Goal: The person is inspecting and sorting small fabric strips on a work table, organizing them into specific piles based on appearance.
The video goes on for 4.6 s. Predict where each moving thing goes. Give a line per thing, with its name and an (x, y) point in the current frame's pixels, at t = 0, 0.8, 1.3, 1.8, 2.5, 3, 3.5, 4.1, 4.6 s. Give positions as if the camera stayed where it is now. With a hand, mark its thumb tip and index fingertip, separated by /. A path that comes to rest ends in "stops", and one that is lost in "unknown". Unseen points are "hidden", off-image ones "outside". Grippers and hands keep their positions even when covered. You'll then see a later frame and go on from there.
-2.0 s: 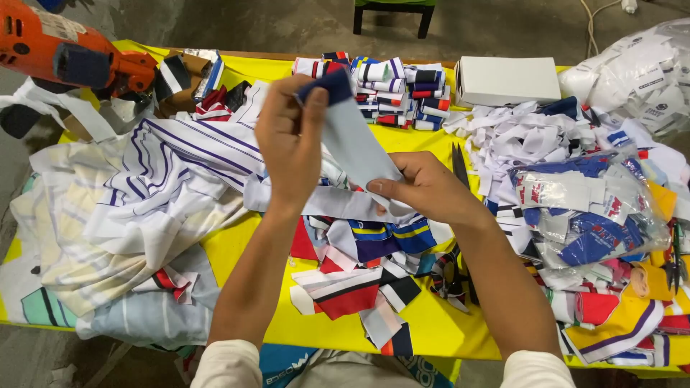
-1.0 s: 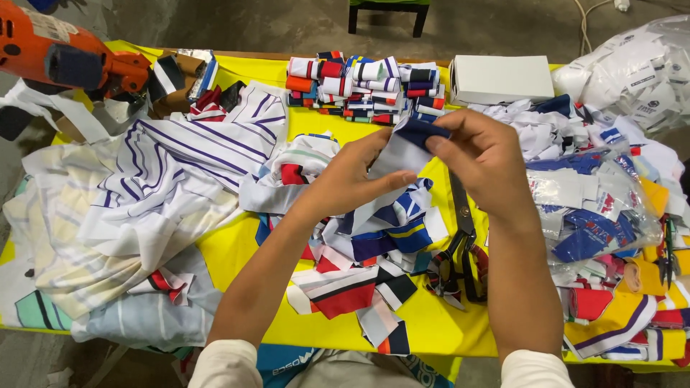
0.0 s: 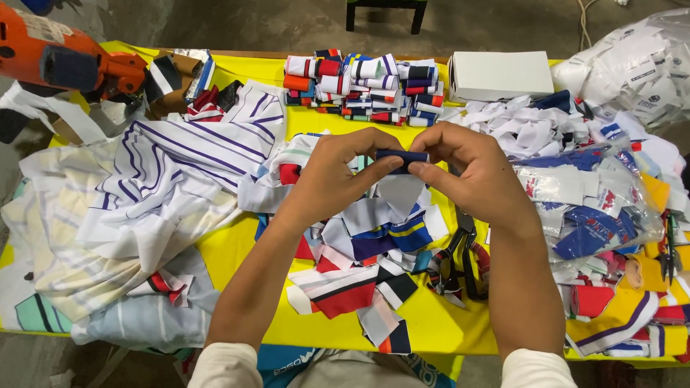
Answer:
navy and white fabric strip: (401, 178) (403, 170) (405, 174) (399, 179) (400, 167) (404, 183) (402, 176) (401, 171) (393, 151)
left hand: (394, 164)/(406, 145) (397, 162)/(406, 140) (391, 162)/(407, 149) (391, 167)/(403, 153) (395, 155)/(402, 129) (390, 169)/(406, 156) (404, 167)/(407, 146) (401, 158)/(405, 135) (383, 134)/(389, 122)
right hand: (419, 169)/(409, 151) (417, 167)/(409, 147) (421, 163)/(415, 148) (438, 153)/(412, 145) (408, 160)/(402, 145) (443, 153)/(422, 151) (413, 162)/(415, 133) (415, 165)/(406, 144) (381, 177)/(373, 160)

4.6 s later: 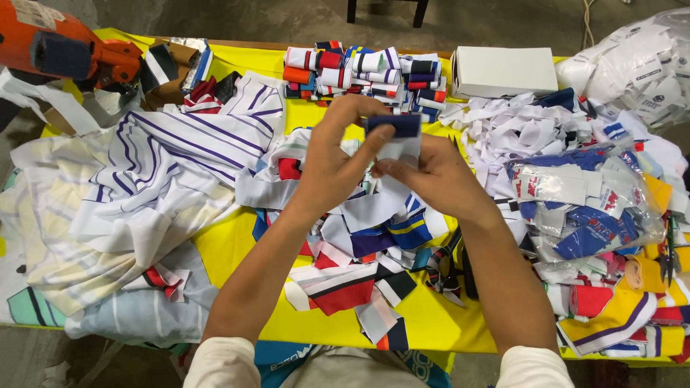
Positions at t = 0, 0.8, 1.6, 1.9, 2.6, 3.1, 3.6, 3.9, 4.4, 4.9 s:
navy and white fabric strip: (395, 145) (391, 154) (389, 156) (368, 163) (366, 172) stops
left hand: (384, 128)/(391, 115) (389, 149)/(386, 132) (393, 144)/(380, 116) (364, 148)/(366, 147) (358, 158)/(367, 145) (363, 158)/(366, 141) (357, 150)/(357, 140) (362, 157)/(363, 146) stops
right hand: (381, 171)/(374, 155) (416, 145)/(409, 130) (408, 140)/(403, 132) (375, 151)/(374, 146) (374, 161)/(370, 151) (374, 159)/(370, 150) (374, 151)/(381, 125) (366, 160)/(369, 127) (370, 154)/(362, 142) (373, 153)/(376, 142)

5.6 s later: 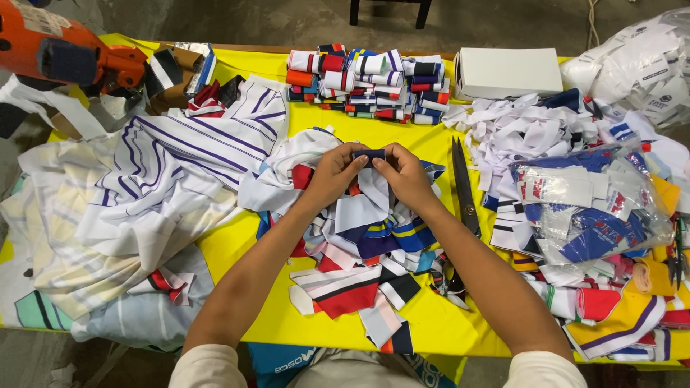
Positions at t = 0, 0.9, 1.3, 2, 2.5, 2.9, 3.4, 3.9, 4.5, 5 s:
left hand: (363, 157)/(370, 148) (356, 153)/(368, 143) (363, 162)/(367, 147) (358, 160)/(367, 153) (367, 161)/(373, 154) (367, 162)/(364, 134) (373, 163)/(371, 136) (361, 156)/(366, 151) (370, 172)/(371, 142) (364, 158)/(367, 149)
right hand: (377, 160)/(375, 160) (378, 160)/(373, 157) (379, 159)/(377, 152) (387, 162)/(375, 153) (379, 161)/(379, 146) (392, 153)/(389, 152) (388, 157)/(382, 154) (380, 163)/(377, 153) (383, 158)/(385, 153) (378, 159)/(374, 158)

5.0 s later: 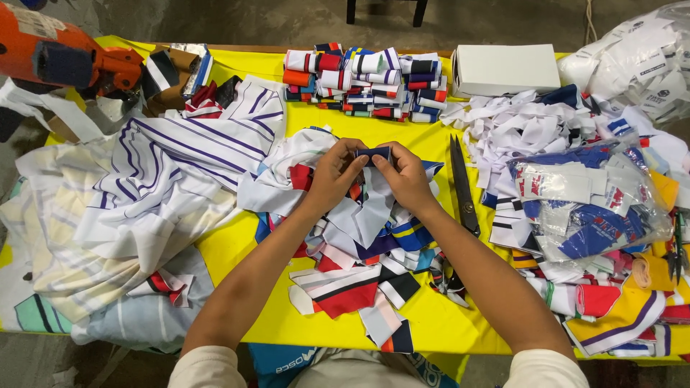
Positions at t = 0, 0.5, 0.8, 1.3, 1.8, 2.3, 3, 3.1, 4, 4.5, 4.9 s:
left hand: (363, 157)/(366, 148) (381, 173)/(368, 132) (361, 156)/(369, 146) (365, 157)/(370, 151) (359, 149)/(364, 147) (366, 155)/(368, 148) (361, 164)/(375, 150) (359, 161)/(375, 147) (364, 158)/(369, 152) (363, 158)/(369, 152) (368, 164)/(371, 151)
right hand: (377, 157)/(373, 156) (386, 151)/(377, 157) (382, 152)/(374, 159) (383, 156)/(375, 160) (385, 152)/(381, 140) (376, 156)/(368, 153) (380, 158)/(378, 151) (379, 159)/(378, 148) (374, 162)/(373, 154) stops

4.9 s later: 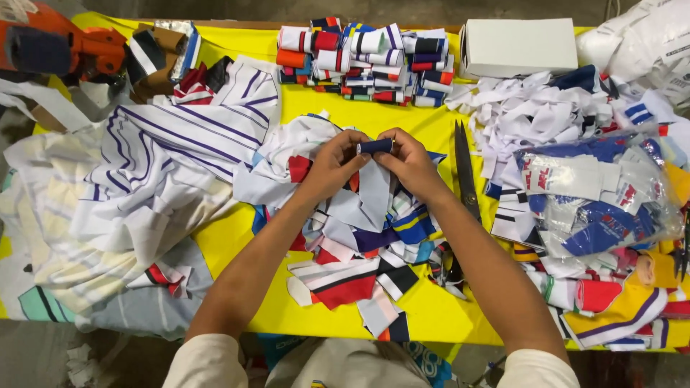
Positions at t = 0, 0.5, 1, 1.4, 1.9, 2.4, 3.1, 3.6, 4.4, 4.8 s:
navy and white fabric strip: (374, 169) (380, 149) (378, 168) (374, 168) (371, 160) (368, 165) (372, 157) (364, 143) (356, 168) (350, 162)
left hand: (368, 157)/(371, 143) (372, 129)/(379, 113) (368, 154)/(374, 139) (359, 148)/(368, 132) (363, 144)/(368, 132) (353, 145)/(363, 136) (363, 142)/(366, 119) (353, 121)/(351, 111) (232, 89)/(224, 82) (347, 125)/(345, 115)
right hand: (378, 160)/(376, 150) (387, 134)/(379, 120) (392, 158)/(378, 137) (377, 148)/(380, 138) (376, 145)/(379, 135) (389, 150)/(381, 130) (375, 144)/(385, 128) (360, 161)/(355, 146) (511, 241)/(501, 262) (393, 133)/(397, 116)

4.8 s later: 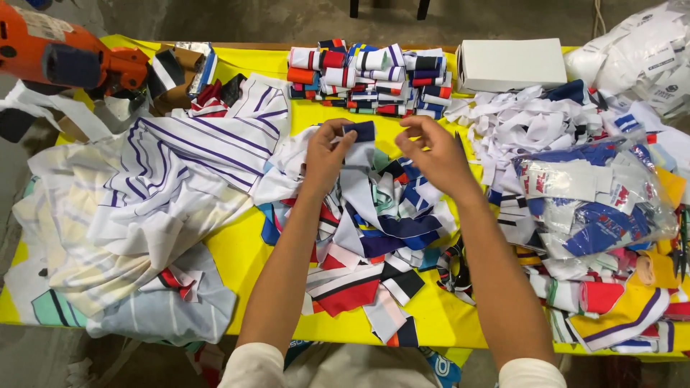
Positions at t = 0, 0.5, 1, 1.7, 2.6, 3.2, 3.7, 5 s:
left hand: (354, 133)/(352, 124) (369, 150)/(368, 136) (365, 148)/(368, 138) (366, 153)/(370, 137) (367, 148)/(370, 135) (364, 147)/(367, 136) (368, 148)/(368, 142) (367, 154)/(370, 141)
right hand: (397, 138)/(401, 123) (380, 146)/(379, 141) (377, 149)/(374, 135) (383, 154)/(379, 140) (381, 147)/(383, 131) (377, 155)/(374, 151) (375, 153)/(373, 152) (383, 149)/(377, 133)

